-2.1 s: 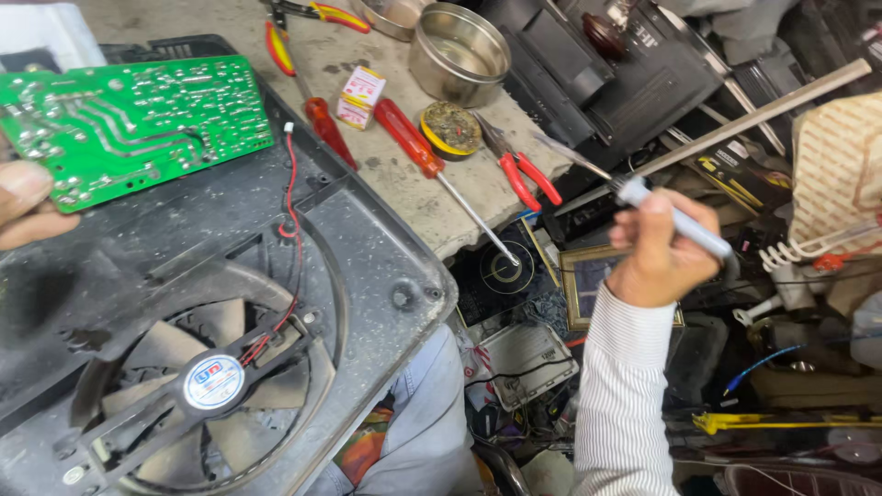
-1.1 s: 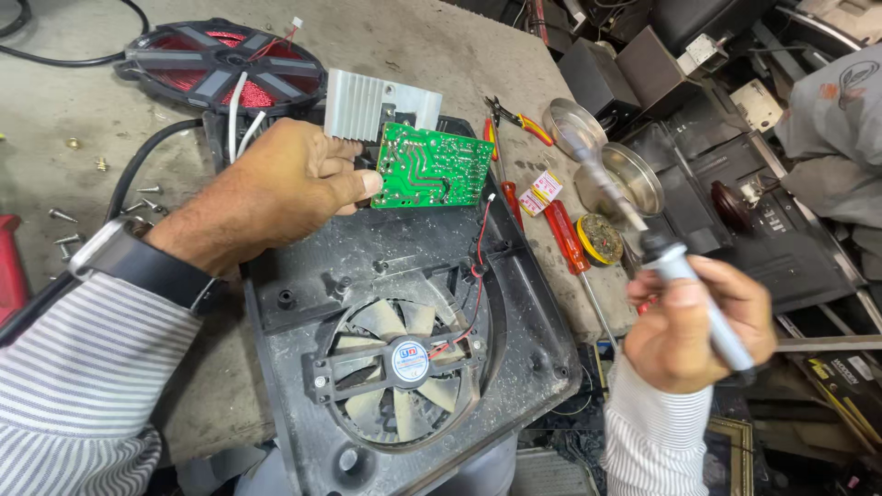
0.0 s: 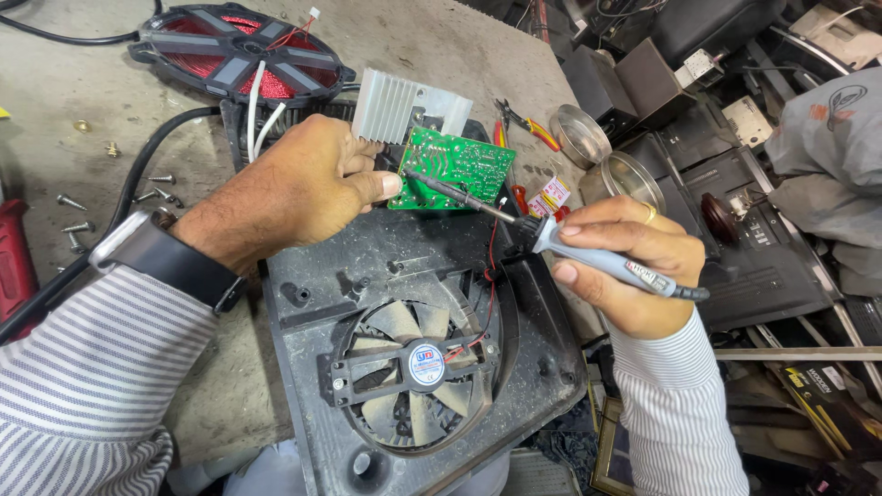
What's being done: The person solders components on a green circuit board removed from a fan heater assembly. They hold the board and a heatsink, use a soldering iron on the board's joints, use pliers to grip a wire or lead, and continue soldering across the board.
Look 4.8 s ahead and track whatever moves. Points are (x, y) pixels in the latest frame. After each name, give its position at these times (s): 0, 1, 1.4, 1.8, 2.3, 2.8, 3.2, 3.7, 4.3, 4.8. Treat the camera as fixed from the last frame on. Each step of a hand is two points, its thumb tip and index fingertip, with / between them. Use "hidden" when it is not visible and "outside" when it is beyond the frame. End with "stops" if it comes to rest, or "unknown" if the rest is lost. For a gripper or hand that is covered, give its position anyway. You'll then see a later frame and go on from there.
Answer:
green circuit board with heatsink: (445, 163) (446, 165) (451, 165) (469, 178) (468, 182) (459, 175) (467, 187) (492, 241) (523, 257) (527, 253)
soldering iron with gray handle: (551, 236) (563, 185) (569, 224) (583, 262) (577, 261) (570, 248) (626, 265) (741, 293) (713, 277) (698, 281)
left hand: (393, 187)/(406, 169) (394, 201)/(402, 150) (403, 204)/(392, 178) (420, 218)/(388, 201) (412, 215)/(379, 197) (410, 218)/(359, 210) (411, 229)/(392, 203) (443, 259)/(463, 223) (469, 267)/(495, 240) (472, 257)/(511, 216)
right hand: (557, 271)/(567, 234) (583, 209)/(585, 179) (580, 256)/(592, 225) (586, 293)/(601, 261) (580, 293)/(594, 260) (593, 281)/(593, 239) (686, 303)/(662, 257) (785, 310)/(754, 299) (742, 303)/(748, 266) (726, 311)/(730, 271)

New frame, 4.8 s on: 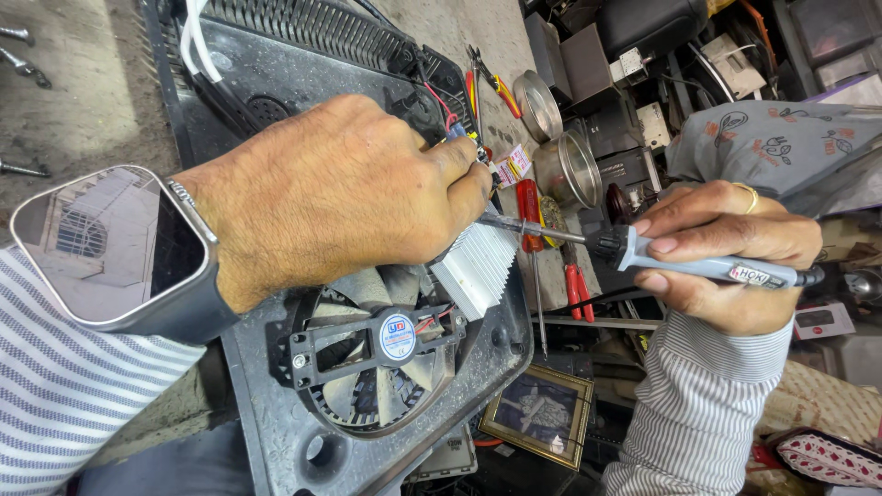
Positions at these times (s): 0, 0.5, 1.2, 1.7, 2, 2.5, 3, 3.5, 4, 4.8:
green circuit board with heatsink: (477, 197) (479, 209) (474, 200) (487, 184) (488, 184) (490, 180) (501, 119) (411, 61) (393, 79) (375, 74)
soldering iron with gray handle: (633, 249) (643, 255) (640, 259) (657, 244) (663, 239) (745, 247) (634, 138) outside outside outside
left hand: (414, 192)/(466, 151) (437, 193)/(460, 164) (428, 195)/(452, 168) (438, 182)/(483, 144) (448, 175)/(506, 135) (454, 164)/(510, 128) (447, 96)/(499, 52) (369, 88)/(369, 36) (356, 90)/(364, 61) (346, 119)/(351, 72)
right hand: (651, 281)/(665, 243) (660, 292)/(679, 252) (659, 296)/(677, 255) (670, 287)/(696, 242) (675, 281)/(702, 232) (770, 284)/(791, 236) (561, 208)/(642, 149) outside outside outside

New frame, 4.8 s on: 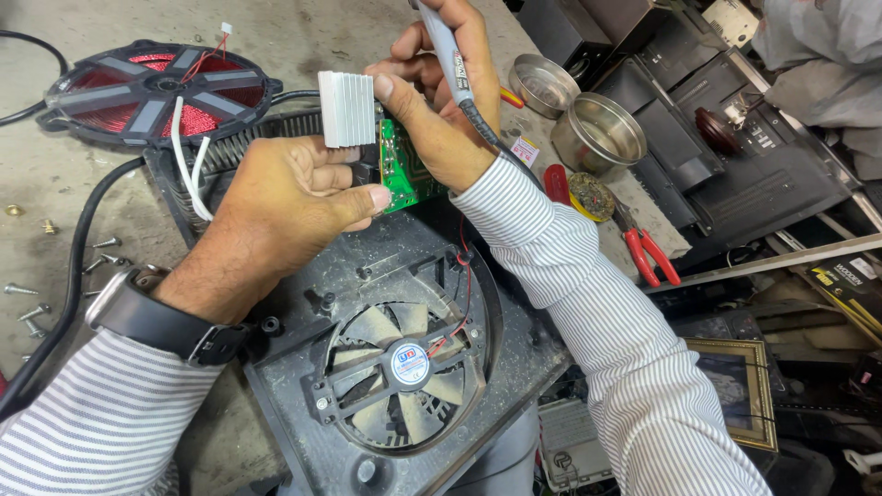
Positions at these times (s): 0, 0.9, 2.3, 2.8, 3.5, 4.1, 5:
green circuit board with heatsink: (393, 157) (392, 159) (406, 162) stops
soldering iron with gray handle: (433, 19) (525, 261) (512, 277) (516, 275) (515, 274) (518, 277) (519, 280)
left hand: (382, 204)/(376, 162) (351, 215)/(355, 180) (370, 215)/(349, 192) (370, 217)/(340, 195) (371, 214)/(353, 196) (375, 221)/(368, 184) (366, 216)/(347, 184)
right hand: (379, 87)/(422, 8) (529, 279)/(559, 255) (511, 292)/(546, 269) stops

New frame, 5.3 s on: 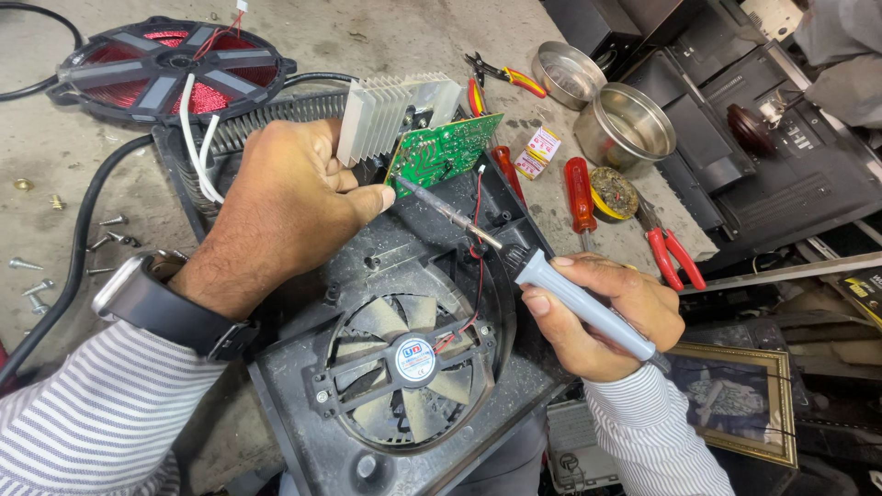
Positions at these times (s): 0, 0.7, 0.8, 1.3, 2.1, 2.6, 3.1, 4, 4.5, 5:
green circuit board with heatsink: (436, 145) (423, 139) (424, 138) (433, 138) (503, 87) (553, 60) (556, 59) (543, 67) (522, 74) (532, 66)
soldering iron with gray handle: (536, 270) (586, 178) (560, 138) (511, 74) (579, 49) (624, 37) (623, 36) (613, 40) (600, 43) (607, 42)
left hand: (384, 198)/(377, 153) (380, 191)/(387, 136) (381, 189)/(387, 135) (399, 187)/(399, 142) (504, 127)/(475, 107) (555, 109)/(516, 105) (560, 107)/(520, 102) (538, 116)/(508, 104) (523, 117)/(488, 108) (532, 118)/(497, 115)
right hand: (537, 289)/(572, 264) (577, 236)/(593, 186) (524, 208)/(558, 153) (433, 200)/(506, 89) (514, 132)/(587, 52) (565, 115)/(640, 35) (566, 111)/(642, 32) (555, 116)/(632, 35) (540, 122)/(615, 41) (546, 122)/(623, 42)

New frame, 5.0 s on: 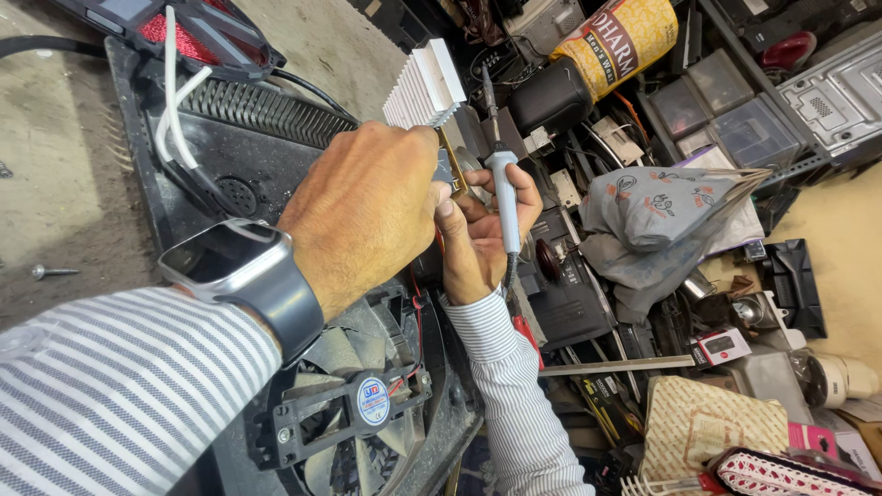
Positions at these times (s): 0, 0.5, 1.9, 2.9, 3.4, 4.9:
green circuit board with heatsink: (448, 154) (454, 160) (453, 166) (477, 163) (480, 167) (473, 138)
soldering iron with gray handle: (502, 163) (505, 165) (502, 177) (521, 173) (520, 174) (508, 150)
left hand: (444, 195)/(412, 181) (448, 203)/(421, 172) (439, 203)/(415, 171) (465, 200)/(441, 176) (467, 203)/(448, 182) (463, 190)/(453, 160)
right hand: (442, 204)/(510, 168) (453, 201)/(519, 169) (443, 213)/(517, 185) (467, 208)/(538, 181) (467, 207)/(538, 181) (460, 179)/(519, 152)

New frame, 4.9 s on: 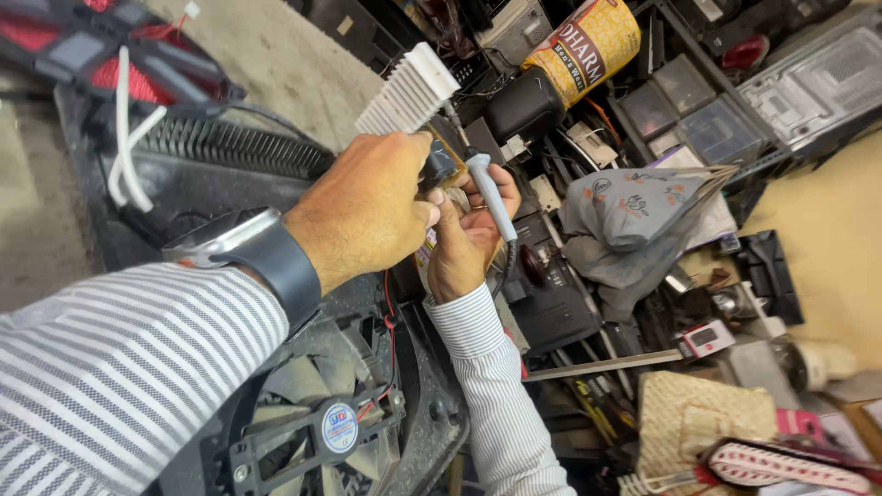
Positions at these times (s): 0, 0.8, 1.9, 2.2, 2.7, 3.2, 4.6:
green circuit board with heatsink: (442, 156) (384, 142) (382, 144) (380, 144) (385, 147) (388, 151) (371, 144)
soldering iron with gray handle: (478, 165) (436, 154) (421, 156) (417, 157) (417, 159) (419, 162) (403, 153)
left hand: (433, 208)/(422, 180) (389, 151)/(381, 121) (387, 157)/(377, 126) (385, 152)/(378, 126) (388, 158)/(385, 128) (391, 161)/(389, 123) (380, 157)/(381, 141)
right hand: (433, 196)/(490, 166) (383, 184)/(444, 157) (377, 182)/(429, 163) (372, 185)/(423, 165) (373, 184)/(424, 165) (376, 185)/(427, 167) (361, 179)/(409, 158)

